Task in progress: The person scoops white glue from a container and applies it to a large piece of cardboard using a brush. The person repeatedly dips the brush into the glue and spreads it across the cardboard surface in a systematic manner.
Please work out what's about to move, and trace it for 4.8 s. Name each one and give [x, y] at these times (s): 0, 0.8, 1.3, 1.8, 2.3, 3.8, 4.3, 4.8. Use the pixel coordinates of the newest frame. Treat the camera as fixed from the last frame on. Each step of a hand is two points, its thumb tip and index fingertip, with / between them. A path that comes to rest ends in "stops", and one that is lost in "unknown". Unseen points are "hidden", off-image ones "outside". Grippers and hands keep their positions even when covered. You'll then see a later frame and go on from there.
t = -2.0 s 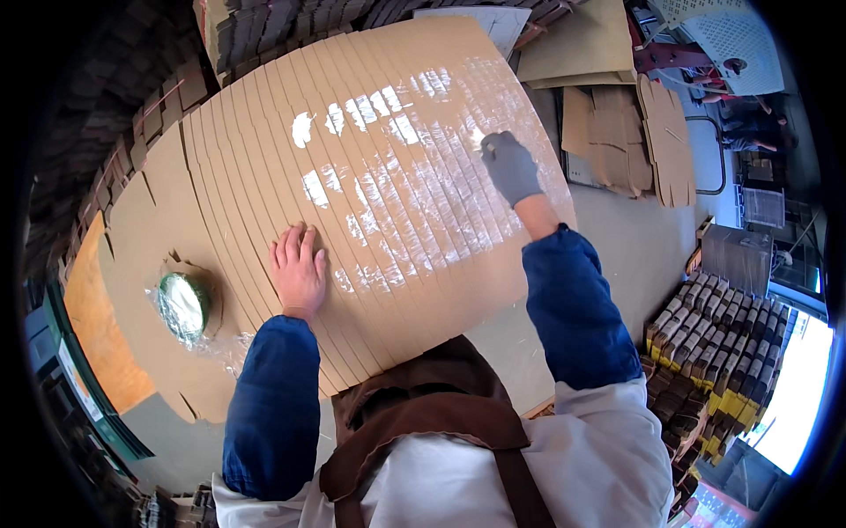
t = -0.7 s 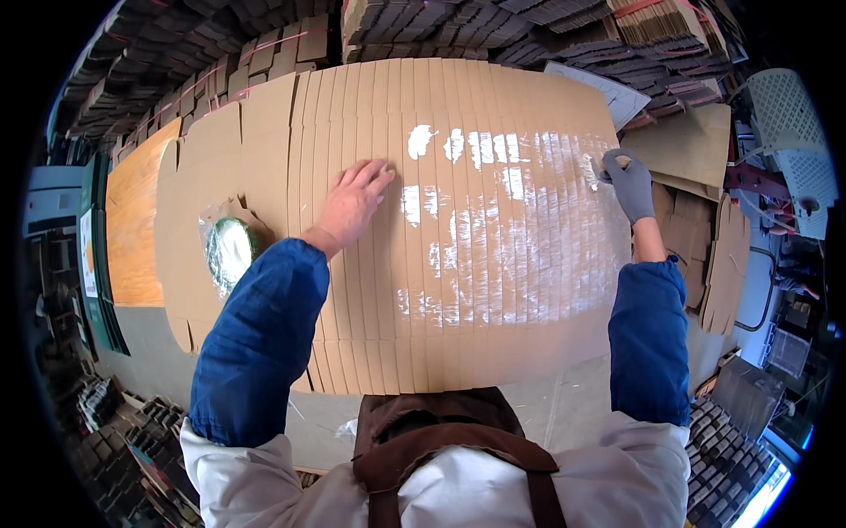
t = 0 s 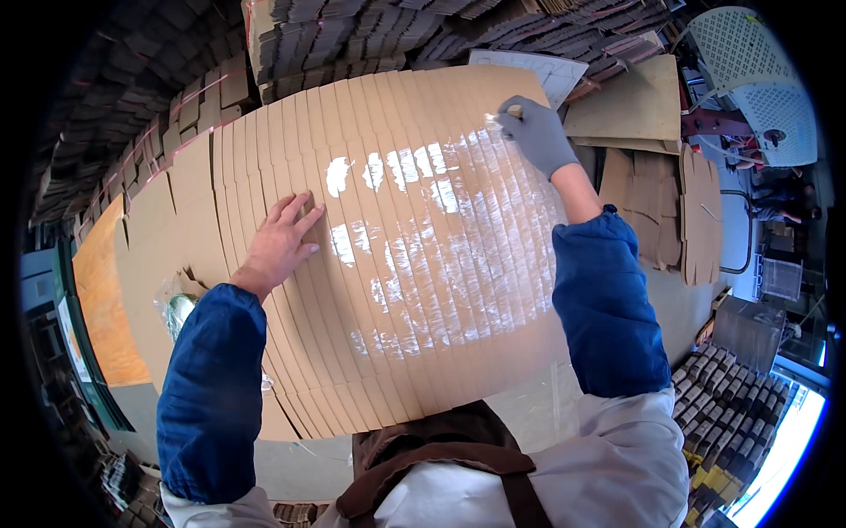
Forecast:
wooden-handled glue brush: [504, 116] [512, 118] [467, 130] [355, 157] [462, 133] [512, 121] [458, 137] [454, 198]
right hand: [509, 121]/[509, 120] [519, 114]/[519, 108] [466, 122]/[469, 122] [357, 146]/[367, 144] [443, 120]/[452, 126] [523, 102]/[527, 107] [459, 134]/[464, 132] [462, 198]/[465, 194]

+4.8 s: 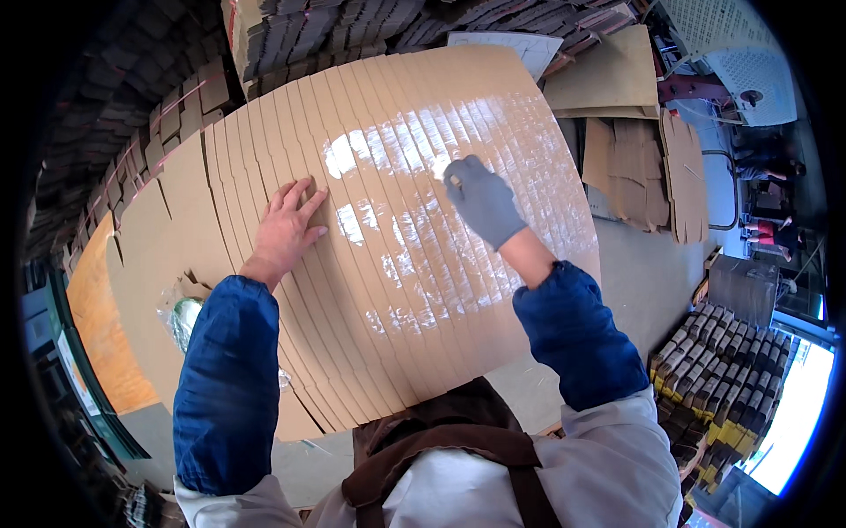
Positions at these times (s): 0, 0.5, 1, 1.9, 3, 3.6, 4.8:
wooden-handled glue brush: [448, 172] [464, 150] [477, 158] [554, 114] [550, 94] [529, 86] [502, 94]
right hand: [456, 171]/[458, 167] [474, 145]/[477, 143] [486, 150]/[488, 150] [549, 120]/[547, 113] [547, 92]/[549, 88] [529, 80]/[531, 77] [498, 85]/[499, 82]

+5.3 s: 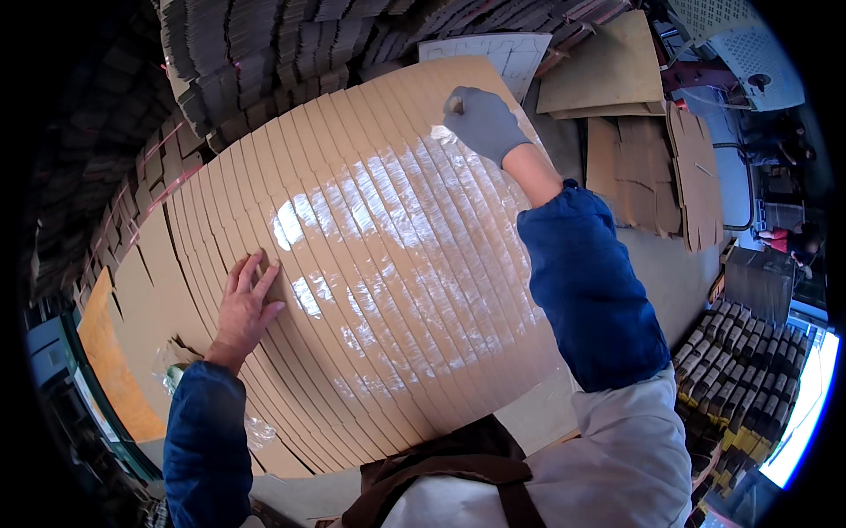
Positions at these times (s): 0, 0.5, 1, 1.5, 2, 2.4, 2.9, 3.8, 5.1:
wooden-handled glue brush: [448, 125] [506, 123] [528, 125] [545, 127] [545, 149] [581, 170] [579, 193] [376, 216] [341, 159]
left hand: [278, 309]/[276, 267] [276, 309]/[275, 268] [274, 309]/[274, 267] [272, 308]/[273, 267] [271, 307]/[273, 266] [270, 304]/[272, 263] [269, 301]/[271, 262] [284, 297]/[272, 256] [297, 292]/[282, 255]
right hand: [448, 117]/[453, 112] [516, 113]/[518, 109] [519, 115]/[522, 121] [549, 110]/[555, 115] [547, 145]/[549, 143] [580, 166]/[579, 163] [573, 197]/[573, 192] [381, 228]/[373, 214] [321, 155]/[336, 144]

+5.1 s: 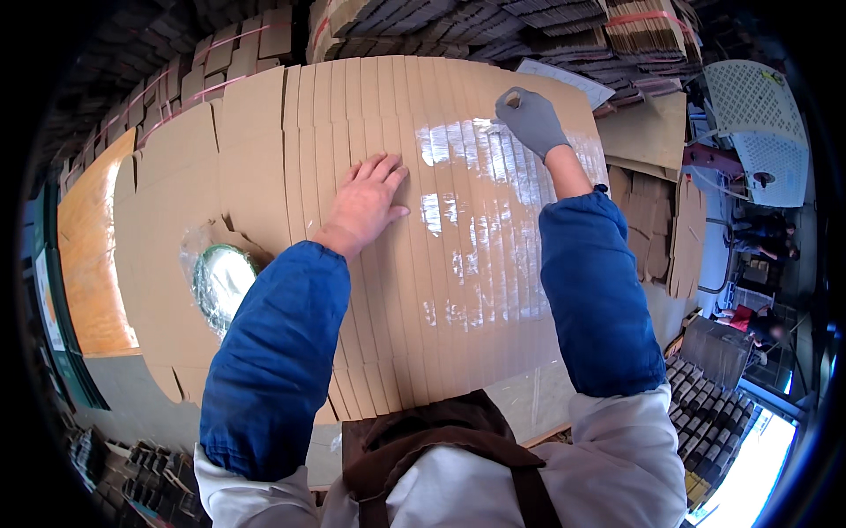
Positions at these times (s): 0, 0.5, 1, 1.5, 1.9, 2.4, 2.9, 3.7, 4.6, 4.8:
wooden-handled glue brush: [500, 116] [515, 111] [533, 118] [525, 120] [450, 122] [464, 167] [456, 181] [422, 235] [504, 271] [461, 303]
left hand: [401, 210]/[402, 170] [397, 211]/[400, 171] [397, 211]/[401, 172] [397, 211]/[399, 171] [397, 210]/[394, 169] [382, 291]/[370, 232] [367, 299]/[358, 239] [369, 297]/[359, 237] [370, 294]/[363, 234] [368, 290]/[360, 232]
right hand: [490, 105]/[495, 103] [518, 101]/[522, 101] [525, 105]/[530, 105] [518, 109]/[521, 107] [460, 113]/[466, 114] [460, 169]/[464, 164] [474, 180]/[476, 176] [452, 226]/[453, 223] [490, 293]/[491, 286] [473, 318]/[474, 309]

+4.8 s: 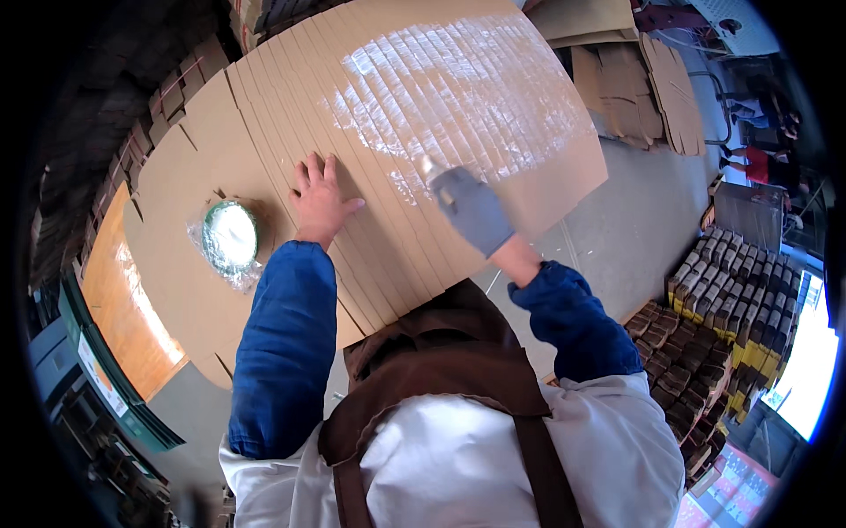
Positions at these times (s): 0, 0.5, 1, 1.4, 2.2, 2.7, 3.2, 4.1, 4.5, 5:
wooden-handled glue brush: [436, 180] [489, 175] [479, 197] [513, 169] [589, 132] [563, 159] [556, 151] [521, 57] [215, 174] [99, 456]
left hand: [355, 204]/[330, 157] [355, 203]/[330, 156] [352, 202]/[327, 153] [349, 206]/[324, 158] [344, 212]/[322, 160] [339, 213]/[316, 163] [334, 215]/[312, 165] [346, 215]/[319, 165] [349, 215]/[321, 164] [361, 205]/[333, 156]
right hand: [453, 190]/[451, 182] [493, 189]/[489, 182] [495, 205]/[490, 200] [518, 179]/[514, 174] [585, 139]/[583, 132] [570, 169]/[567, 163] [554, 173]/[550, 166] [525, 68]/[523, 63] [299, 249]/[276, 222] [195, 396]/[171, 398]

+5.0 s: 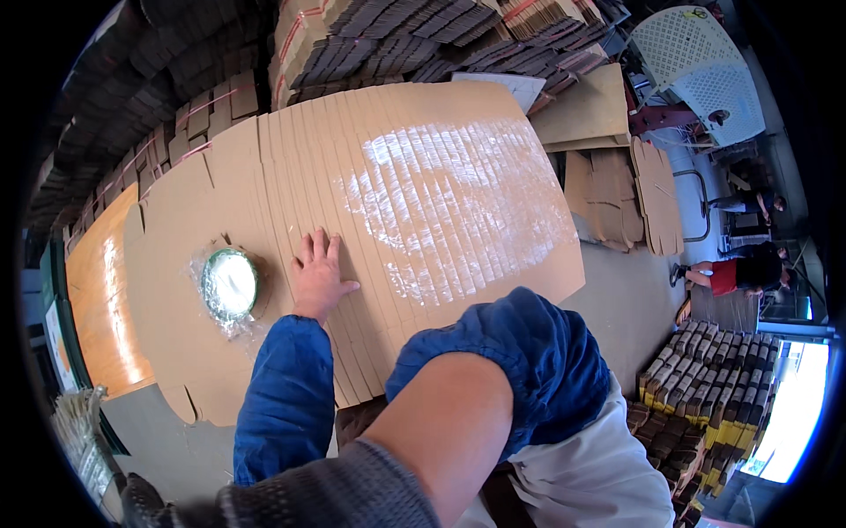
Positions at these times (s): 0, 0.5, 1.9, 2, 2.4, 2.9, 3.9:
wooden-handled glue brush: [95, 455] [212, 266] [273, 227] [269, 238] [283, 191] [396, 168] [325, 168]
left hand: [351, 288]/[334, 237] [361, 257]/[346, 228] [286, 250]/[303, 228] [284, 252]/[300, 231] [351, 257]/[342, 240] [244, 225]/[259, 202] [243, 235]/[263, 204]
right hand: [210, 432]/[188, 429] [206, 258]/[213, 249] [287, 218]/[287, 221] [287, 220]/[288, 224] [302, 185]/[300, 192] [425, 147]/[421, 152] [326, 154]/[334, 156]

